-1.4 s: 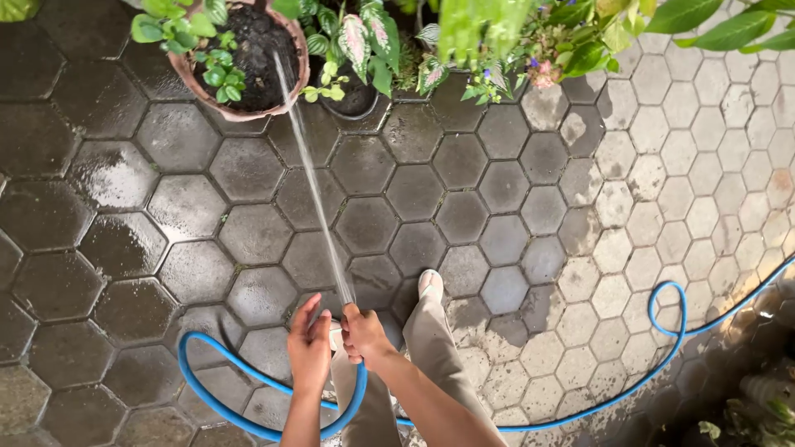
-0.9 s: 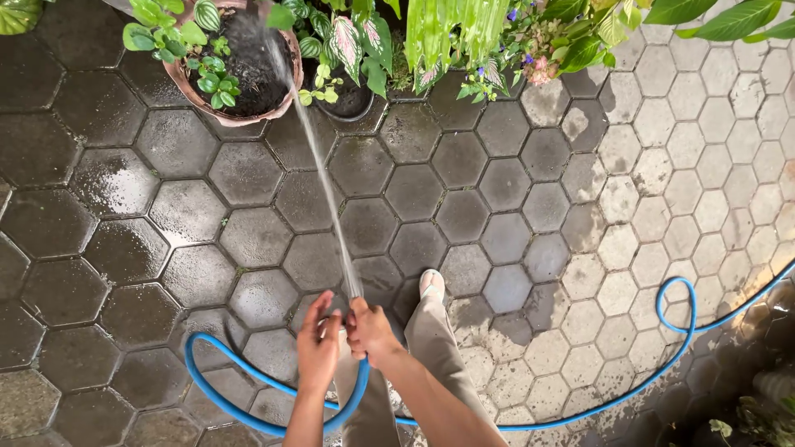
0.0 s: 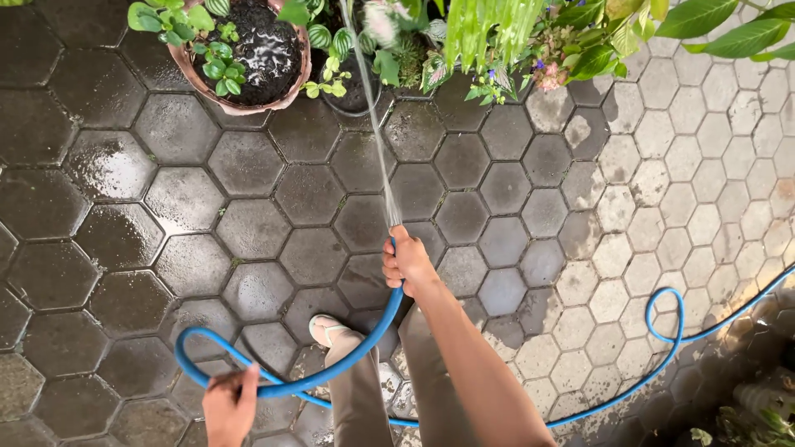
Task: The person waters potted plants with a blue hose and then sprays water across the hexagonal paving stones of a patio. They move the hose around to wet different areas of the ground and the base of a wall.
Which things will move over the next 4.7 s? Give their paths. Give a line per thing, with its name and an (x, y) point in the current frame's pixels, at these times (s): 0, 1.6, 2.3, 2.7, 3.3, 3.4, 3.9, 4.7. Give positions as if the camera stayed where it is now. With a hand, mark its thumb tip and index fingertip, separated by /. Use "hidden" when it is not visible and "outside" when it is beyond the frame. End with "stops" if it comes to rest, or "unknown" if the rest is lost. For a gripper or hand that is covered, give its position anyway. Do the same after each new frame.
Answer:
blue garden hose: (311, 381) (292, 396) (447, 379) (471, 367) (491, 398) (498, 408) outside outside
right hand: (393, 230)/(395, 250) (395, 238)/(396, 263) (481, 230)/(491, 247) (536, 214)/(540, 231) (572, 254)/(574, 273) (580, 266)/(580, 286) (654, 323)/(649, 344) (676, 328)/(676, 350)

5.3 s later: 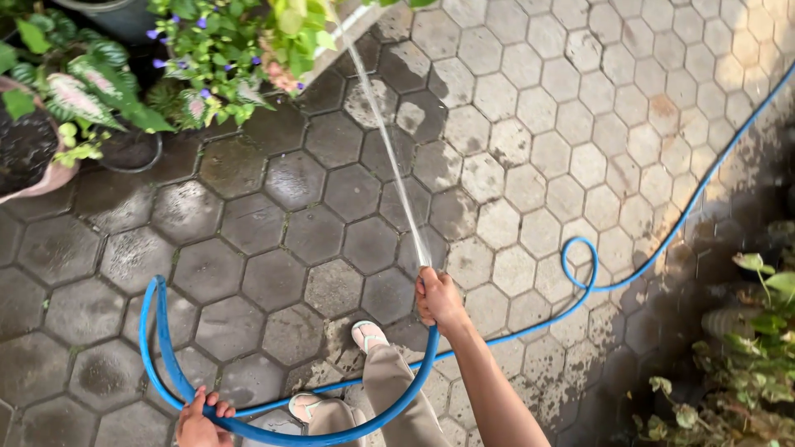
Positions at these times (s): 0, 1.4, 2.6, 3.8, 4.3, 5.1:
blue garden hose: (348, 435) (359, 403) (359, 416) (331, 443) (308, 437) (305, 435)
left hand: (200, 392)/(204, 389) (215, 348)/(218, 346) (203, 359)/(208, 355) (180, 405)/(186, 399) (156, 414)/(163, 406) (159, 415)/(167, 407)
right hand: (423, 272)/(426, 290) (438, 256)/(440, 278) (436, 265)/(435, 283) (370, 281)/(372, 303) (365, 260)/(363, 283) (349, 264)/(348, 287)

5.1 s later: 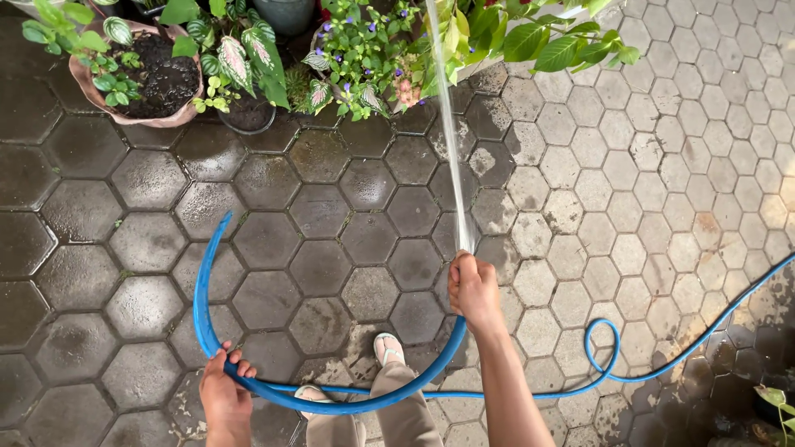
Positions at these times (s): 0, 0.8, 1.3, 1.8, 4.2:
blue garden hose: (366, 406) (369, 415) (279, 351) (333, 369) (723, 414)
left hand: (219, 351)/(227, 345) (232, 354)/(239, 350) (326, 361)/(327, 360) (382, 359)/(383, 356) unknown
right hand: (462, 258)/(458, 278) (443, 271)/(442, 298) (366, 242)/(386, 253) (338, 188)/(363, 198) (594, 433)/(610, 422)

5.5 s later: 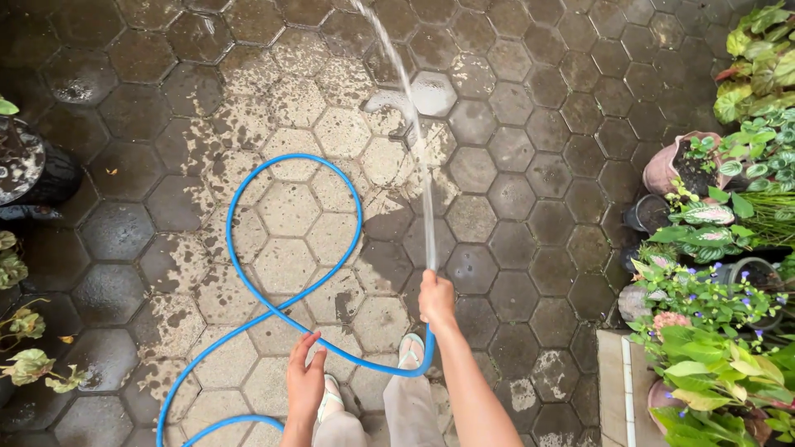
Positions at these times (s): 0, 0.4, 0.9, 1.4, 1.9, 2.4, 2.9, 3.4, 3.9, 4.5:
blue garden hose: (276, 310) (283, 310) (285, 310) (295, 313) (304, 319) (317, 320) (329, 321) (335, 321) (332, 316) (330, 315)
left hand: (322, 349)/(318, 334) (329, 349)/(326, 335) (331, 350)/(328, 335) (332, 357)/(331, 341) (345, 361)/(345, 346) (380, 369)/(381, 353) (401, 374)/(401, 359) (413, 375)/(413, 360) stops
right hand: (428, 271)/(423, 291) (438, 275)/(433, 293) (420, 276)/(416, 299) (429, 283)/(424, 307) (450, 315)/(444, 333) (459, 345)/(454, 363) (476, 361)/(472, 378) (520, 384)/(511, 398) (545, 413)/(539, 423) (526, 392)/(514, 406)

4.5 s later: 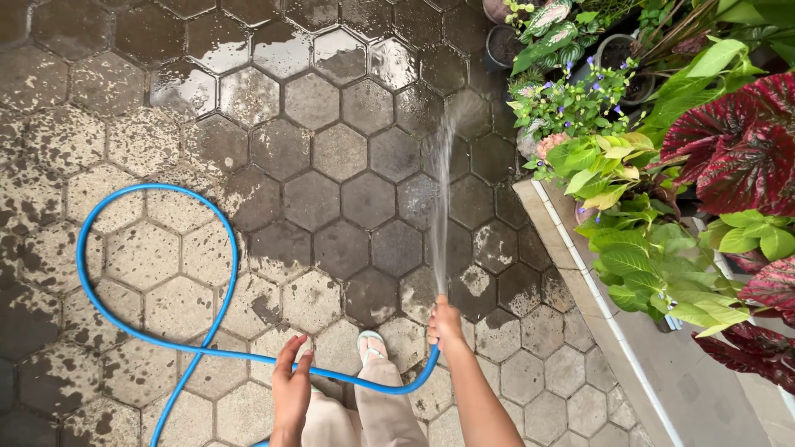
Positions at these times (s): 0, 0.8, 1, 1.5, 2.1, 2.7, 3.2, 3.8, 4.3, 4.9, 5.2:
blue garden hose: (201, 350) (194, 347) (194, 341) (181, 347) (137, 372) (104, 391) (90, 393) (92, 386) stops
left hand: (308, 353)/(306, 339) (293, 362)/(290, 346) (290, 362)/(287, 346) (278, 367)/(274, 351) (237, 393)/(234, 377) (205, 422)/(200, 406) (197, 425)/(194, 410) (195, 424)/(192, 407) (199, 420)/(196, 404) stops
right hand: (442, 294)/(437, 314) (446, 241)/(440, 260) (443, 221)/(438, 240) (382, 226)/(382, 249) (265, 268)/(285, 280) (183, 337)/(212, 336) (144, 351)/(178, 348) (138, 339)/(172, 338) (145, 317)/(178, 318) (142, 307)/(175, 311) (144, 299)/(176, 302)

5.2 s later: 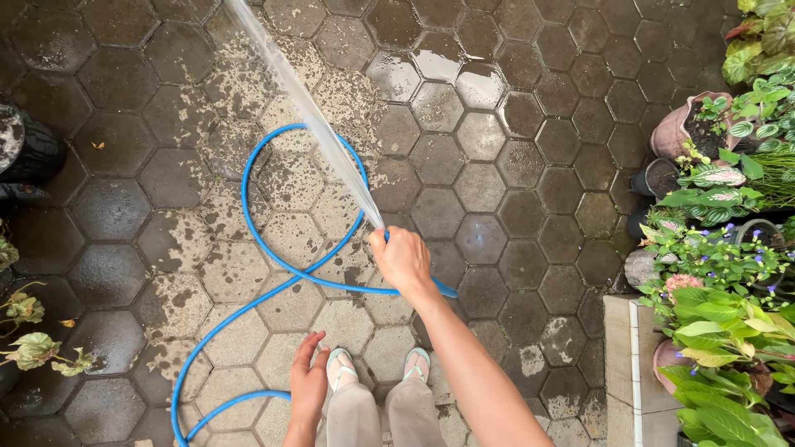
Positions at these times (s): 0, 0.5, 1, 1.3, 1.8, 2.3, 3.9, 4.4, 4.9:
blue garden hose: (303, 274) (303, 276) (303, 277) (298, 278) (298, 281) (291, 290) outside outside outside
left hand: (325, 348)/(324, 334) (324, 349)/(324, 334) (324, 349)/(324, 335) (322, 355)/(321, 340) (339, 370)/(337, 354) (336, 377)/(329, 367) outside outside outside
right hand: (378, 231)/(386, 246) (383, 228)/(390, 245) (390, 233)/(398, 249) (379, 280)/(388, 292) (377, 319)/(383, 336) (449, 297)/(450, 315) outside outside outside

